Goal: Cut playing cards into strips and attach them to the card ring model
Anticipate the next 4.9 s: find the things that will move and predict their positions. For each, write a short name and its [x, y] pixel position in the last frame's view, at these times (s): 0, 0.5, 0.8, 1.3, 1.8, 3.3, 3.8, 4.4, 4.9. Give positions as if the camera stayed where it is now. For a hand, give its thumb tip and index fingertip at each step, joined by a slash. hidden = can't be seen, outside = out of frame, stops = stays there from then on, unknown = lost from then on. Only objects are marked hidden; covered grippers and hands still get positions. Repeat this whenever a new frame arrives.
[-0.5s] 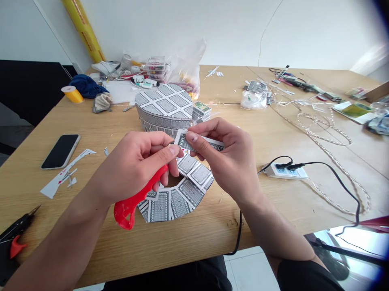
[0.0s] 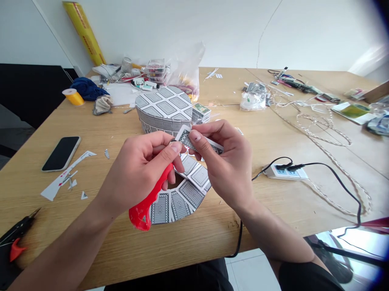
red utility knife: [152, 196] [153, 194] [152, 195] [154, 195] [155, 195] [155, 197] [156, 198] [155, 200] [158, 201]
left hand: [184, 146]/[181, 164] [185, 147]/[182, 162] [186, 147]/[181, 163] [187, 147]/[185, 160] [186, 147]/[185, 159] [189, 149]/[187, 163] [191, 150]/[185, 167] [190, 152]/[187, 165] [193, 153]/[189, 167]

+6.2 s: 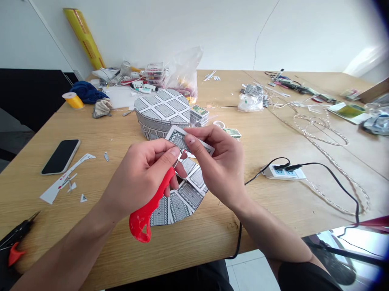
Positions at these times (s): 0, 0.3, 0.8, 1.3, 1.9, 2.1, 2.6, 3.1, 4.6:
red utility knife: [154, 201] [154, 201] [155, 203] [153, 203] [138, 195] [136, 195] [134, 186] [129, 176] [145, 144]
nine of diamonds card piece: [189, 141] [188, 142] [186, 141] [187, 142] [180, 135] [181, 135] [187, 129] [181, 137] [179, 134]
left hand: [183, 150]/[182, 169] [185, 150]/[182, 170] [187, 151]/[182, 171] [186, 152]/[182, 172] [176, 140]/[173, 162] [175, 138]/[173, 163] [166, 133]/[168, 146] [157, 125]/[152, 136] [160, 139]/[156, 134]
right hand: [186, 136]/[184, 133] [184, 137]/[183, 134] [186, 137]/[184, 135] [183, 136]/[180, 133] [174, 146]/[174, 135] [174, 145]/[175, 139] [187, 133]/[187, 141] [180, 140]/[185, 138] [182, 137]/[193, 112]

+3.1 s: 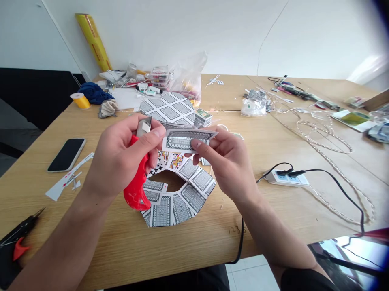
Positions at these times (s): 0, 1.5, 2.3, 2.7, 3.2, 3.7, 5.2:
red utility knife: [138, 176] [153, 146] [158, 151] [154, 158] [152, 136] [144, 140] [153, 155]
nine of diamonds card piece: [188, 140] [186, 137] [185, 134] [184, 140] [191, 129] [203, 132] [194, 151]
left hand: [166, 128]/[160, 139] [167, 142]/[164, 136] [174, 147]/[174, 147] [180, 149]/[180, 150] [166, 134]/[169, 141] [163, 139]/[175, 117] [177, 158]/[173, 143]
right hand: [188, 142]/[191, 141] [189, 140]/[200, 116] [180, 160]/[182, 140] [180, 152]/[183, 141] [199, 130]/[191, 137] [206, 121]/[208, 138] [197, 149]/[204, 141]

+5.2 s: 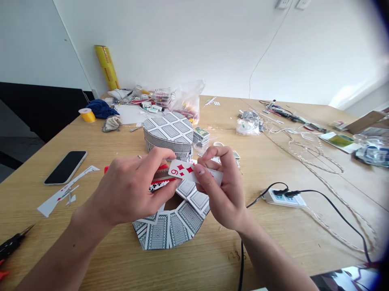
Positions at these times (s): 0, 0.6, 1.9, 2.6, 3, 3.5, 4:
red utility knife: [155, 174] [133, 156] [152, 161] [152, 161] [153, 160] [152, 160] [145, 157]
nine of diamonds card piece: [193, 171] [194, 170] [173, 166] [176, 166] [176, 165] [176, 164] [171, 160]
nine of diamonds card piece: hidden hidden [188, 164] [192, 164] [193, 164] [193, 163] [200, 159]
left hand: [177, 177]/[174, 163] [153, 150]/[145, 142] [174, 161]/[166, 164] [177, 162]/[166, 162] [176, 161]/[166, 161] [176, 160]/[165, 161] [169, 154]/[158, 155]
right hand: [195, 169]/[202, 163] [197, 172]/[209, 159] [181, 169]/[185, 161] [187, 164]/[192, 173] [187, 163]/[194, 172] [186, 163]/[194, 171] [195, 160]/[201, 168]

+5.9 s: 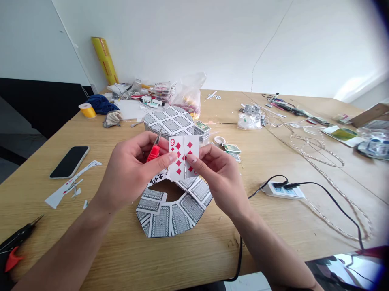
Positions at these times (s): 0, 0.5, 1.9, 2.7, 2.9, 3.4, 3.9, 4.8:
red utility knife: [153, 154] [113, 230] outside outside outside outside outside outside
nine of diamonds card piece: [176, 158] [132, 234] [114, 274] [115, 278] stops
nine of diamonds card piece: [192, 156] [226, 216] [206, 238] stops
left hand: [176, 153]/[167, 154] [131, 231]/[117, 239] outside outside outside outside outside outside
right hand: [187, 156]/[192, 162] [220, 214]/[220, 197] outside outside outside stops

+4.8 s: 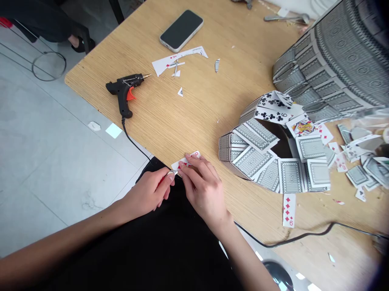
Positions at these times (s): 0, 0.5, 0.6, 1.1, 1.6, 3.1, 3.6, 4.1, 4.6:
red utility knife: [167, 177] [166, 178] [170, 175] [170, 174] [163, 180] [160, 187] [160, 188] [159, 187] [161, 183]
nine of diamonds card piece: [185, 161] [185, 161] [186, 161] [185, 162] [185, 166] [184, 167] stops
right hand: [183, 172]/[178, 166] [183, 172]/[178, 166] [182, 172]/[178, 166] [182, 172]/[178, 165] [191, 180]/[178, 167] [185, 183]/[176, 165] stops

